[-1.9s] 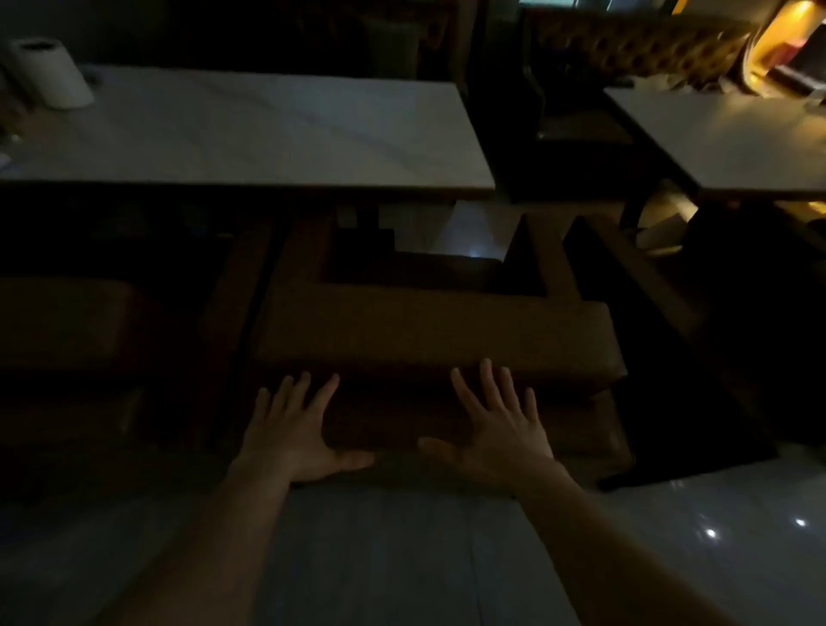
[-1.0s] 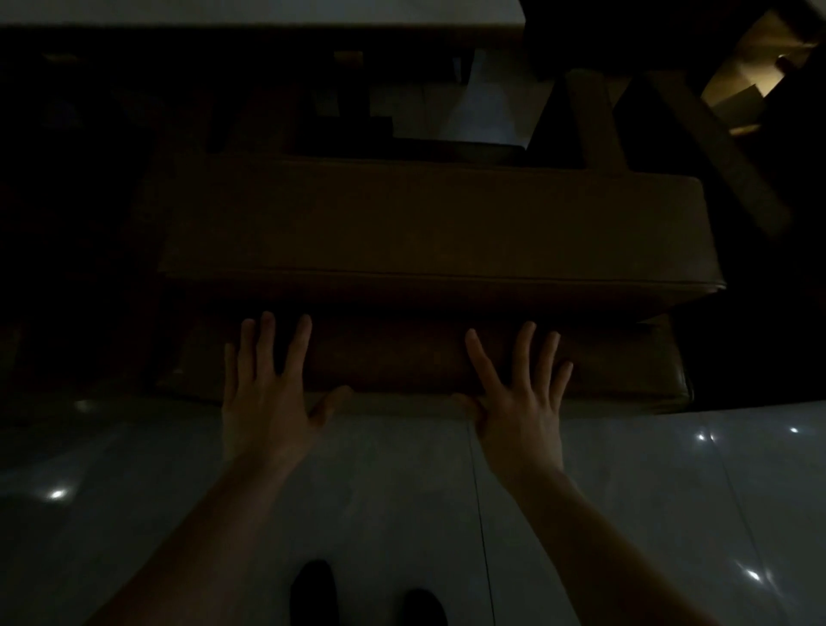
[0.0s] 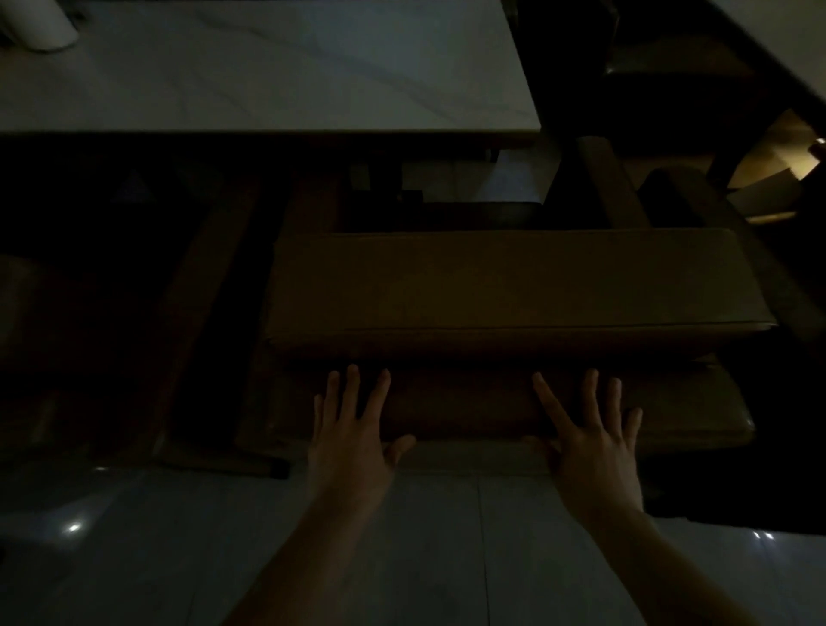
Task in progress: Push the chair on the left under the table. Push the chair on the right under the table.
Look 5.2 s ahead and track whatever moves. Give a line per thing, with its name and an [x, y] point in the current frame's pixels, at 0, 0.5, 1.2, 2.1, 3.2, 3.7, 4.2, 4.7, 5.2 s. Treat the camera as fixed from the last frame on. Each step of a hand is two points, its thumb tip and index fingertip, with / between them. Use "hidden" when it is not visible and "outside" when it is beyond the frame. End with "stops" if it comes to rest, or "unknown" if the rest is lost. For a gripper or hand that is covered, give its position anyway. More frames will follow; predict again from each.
brown leather armchair: [503, 290] [507, 321] outside stops
brown leather armchair: [768, 316] [768, 316] [768, 316] [768, 316] [768, 316] [768, 316] outside outside outside
left hand: [413, 432]/[382, 371] [395, 463]/[376, 403] [376, 506]/[355, 423] outside outside outside outside outside outside
right hand: [529, 434]/[548, 375] [529, 458]/[546, 405] [526, 524]/[548, 439] outside outside outside outside outside outside

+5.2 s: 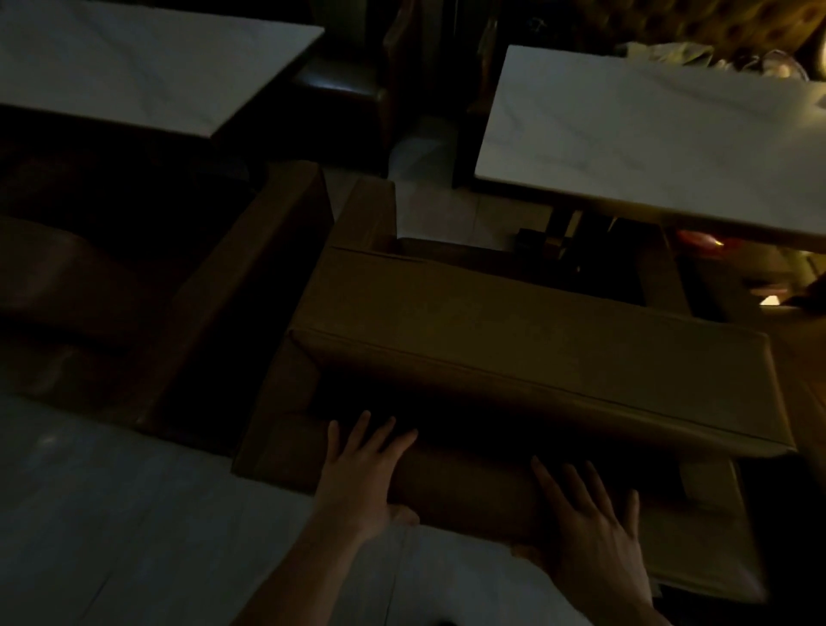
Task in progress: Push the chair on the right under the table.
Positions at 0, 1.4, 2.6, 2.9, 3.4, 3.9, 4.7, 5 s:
brown leather armchair: [529, 368] [395, 330] stops
brown leather armchair: [794, 361] [794, 361] [794, 361] [814, 463] [812, 451] outside outside outside

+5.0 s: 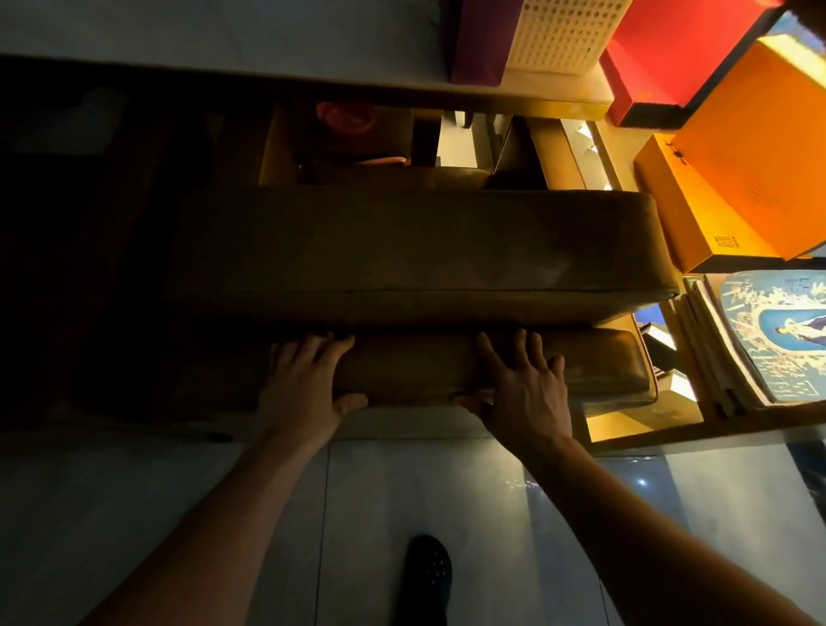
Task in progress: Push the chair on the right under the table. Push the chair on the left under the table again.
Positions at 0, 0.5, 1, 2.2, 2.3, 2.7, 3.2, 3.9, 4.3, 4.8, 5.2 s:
brown leather armchair: [65, 265] [65, 265] [65, 265] [65, 265] [65, 265] [65, 265] [65, 265] outside outside outside outside
brown leather armchair: [419, 265] [419, 280] [418, 275] [460, 285] stops
left hand: [369, 394]/[348, 334] [360, 426]/[336, 364] [359, 423]/[337, 361] [32, 444]/[63, 339] outside outside outside outside outside outside outside
right hand: [454, 397]/[484, 330] [446, 425]/[480, 360] [448, 420]/[479, 355] [264, 451]/[302, 361] [133, 466]/[193, 351] outside outside outside outside outside outside

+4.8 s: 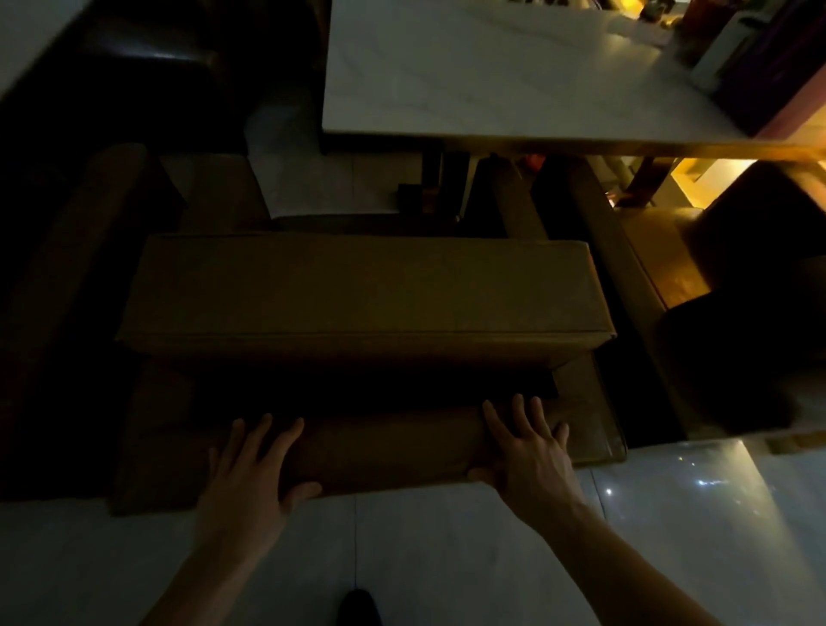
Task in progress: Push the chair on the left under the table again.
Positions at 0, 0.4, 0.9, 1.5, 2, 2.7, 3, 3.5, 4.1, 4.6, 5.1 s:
brown leather armchair: [52, 310] [52, 310] [52, 310] [52, 310] [52, 310] [52, 310] [52, 310] [52, 310] [52, 310] outside outside
brown leather armchair: [361, 310] [362, 295] [360, 294] [374, 337] stops
left hand: [317, 487]/[297, 425] [319, 460]/[298, 403] [319, 458]/[296, 399] [322, 498]/[289, 420] outside/[253, 510] outside unknown
right hand: [468, 466]/[489, 394] [463, 445]/[486, 378] [463, 445]/[485, 379] [484, 501]/[497, 423] outside/[578, 511] outside outside outside outside outside outside

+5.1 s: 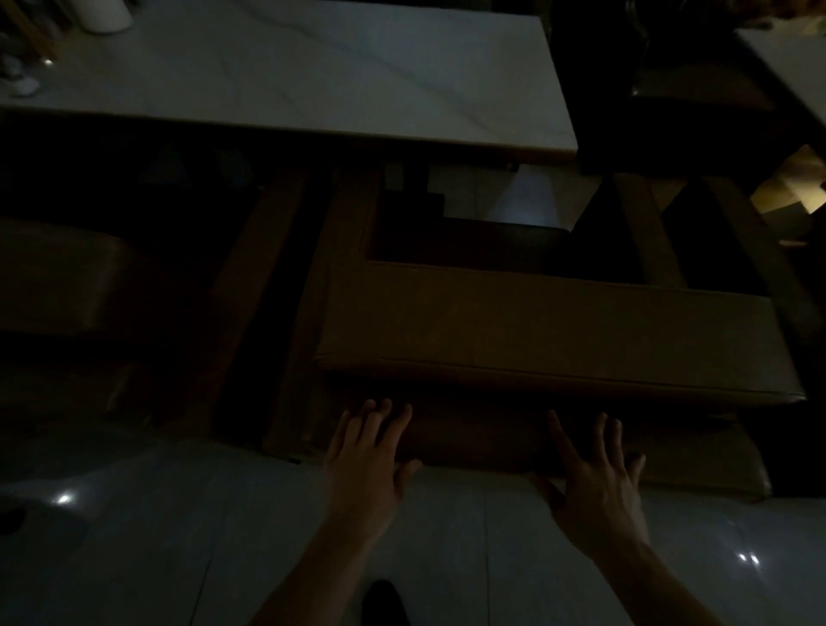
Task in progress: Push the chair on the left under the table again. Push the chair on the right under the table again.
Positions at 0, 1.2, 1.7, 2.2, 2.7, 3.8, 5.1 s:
brown leather armchair: [542, 338] [553, 321] [548, 338] [551, 333] outside stops
left hand: [419, 458]/[405, 411] [406, 425]/[393, 379] [408, 448]/[394, 400] [408, 449]/[395, 400] [403, 442]/[396, 389] outside outside
right hand: [527, 470]/[555, 412] [516, 447]/[538, 394] [528, 460]/[541, 408] [527, 458]/[544, 404] [522, 455]/[542, 398] outside outside

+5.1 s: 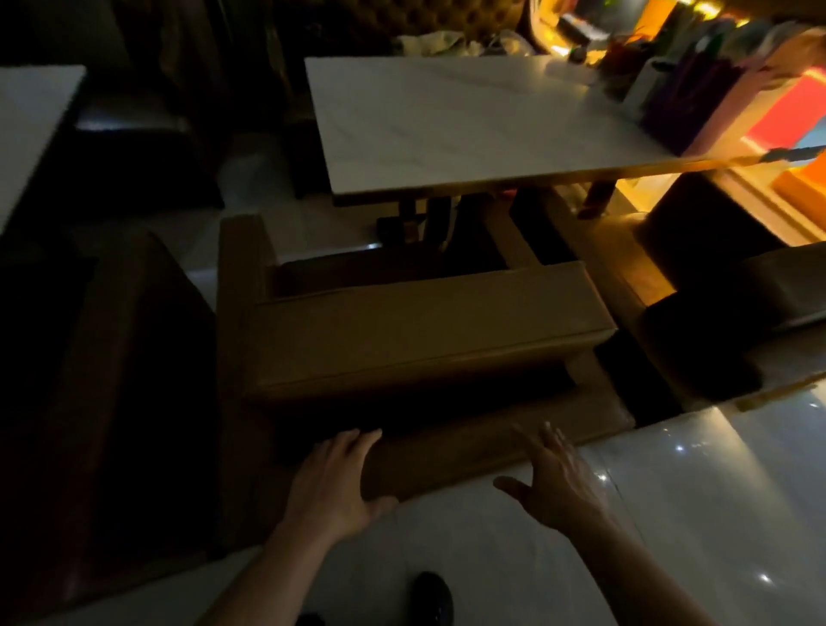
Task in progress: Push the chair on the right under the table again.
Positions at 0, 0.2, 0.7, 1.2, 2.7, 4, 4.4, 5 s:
brown leather armchair: [419, 355] [427, 349] [440, 344] [431, 381] [389, 366] [354, 366] [351, 374] [351, 374]
left hand: [402, 495]/[379, 421] [422, 491]/[394, 415] [418, 483]/[387, 422] [383, 554]/[350, 485] [334, 518]/[306, 456] [338, 516]/[313, 451] [348, 518]/[319, 458] [475, 460]/[437, 392]
right hand: [493, 479]/[518, 416] [495, 467]/[508, 391] [489, 465]/[501, 398] [462, 534]/[477, 453] [419, 504]/[433, 432] [422, 500]/[438, 426] [431, 503]/[447, 484] [598, 467]/[594, 422]

